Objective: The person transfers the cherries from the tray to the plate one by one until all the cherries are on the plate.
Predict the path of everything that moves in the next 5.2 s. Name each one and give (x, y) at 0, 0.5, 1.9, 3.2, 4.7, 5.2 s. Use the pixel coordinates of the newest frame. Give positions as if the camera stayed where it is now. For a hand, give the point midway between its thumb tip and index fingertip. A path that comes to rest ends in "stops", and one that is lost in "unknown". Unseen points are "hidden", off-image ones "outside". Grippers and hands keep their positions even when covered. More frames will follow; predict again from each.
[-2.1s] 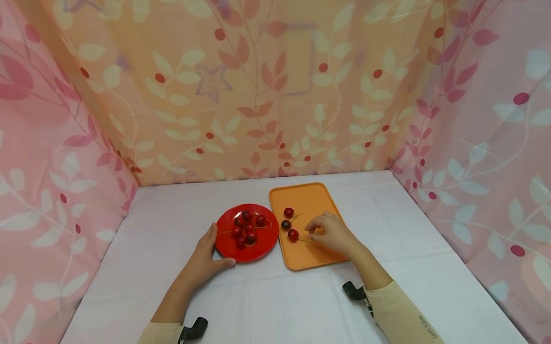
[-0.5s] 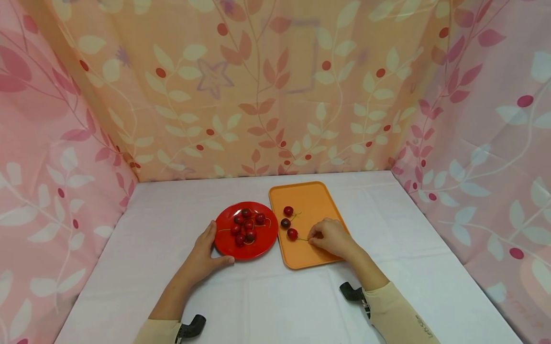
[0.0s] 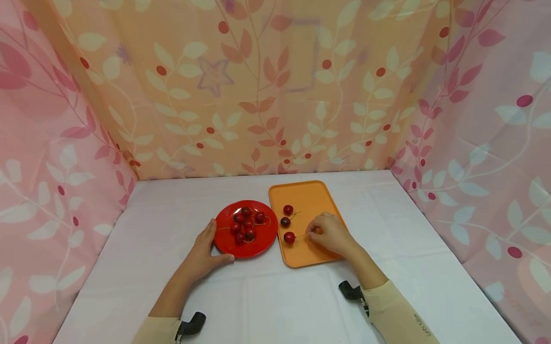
red cherry: (289, 238) (283, 233) (258, 228) (253, 229) stops
right hand: (306, 236) (300, 230) (274, 223) (282, 209) (299, 211) (300, 211)

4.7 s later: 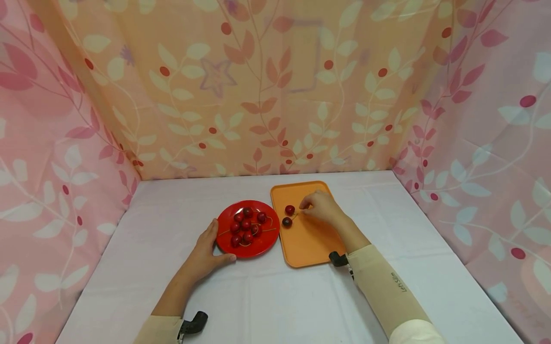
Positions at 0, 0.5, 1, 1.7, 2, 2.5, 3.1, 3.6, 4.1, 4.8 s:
red cherry: (290, 210) (290, 210) (290, 212) (286, 206) (284, 205) (278, 205) (270, 207) (262, 209) (255, 212) (252, 216)
right hand: (301, 212) (302, 211) (301, 209) (299, 204) (296, 203) (290, 203) (282, 204) (274, 205) (265, 209) (261, 216)

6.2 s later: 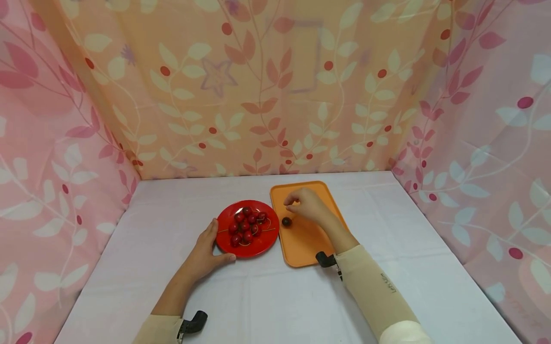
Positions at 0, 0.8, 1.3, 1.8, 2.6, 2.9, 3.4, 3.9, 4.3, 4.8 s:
dark red cherry: (287, 222) (287, 222) (286, 222) (283, 212) (277, 208) (272, 212) (267, 223) (262, 235) (261, 239) (257, 240)
right hand: (284, 207) (294, 210) (294, 215) (295, 217) (293, 211) (289, 213) (283, 221) (276, 228) (272, 230) (268, 228)

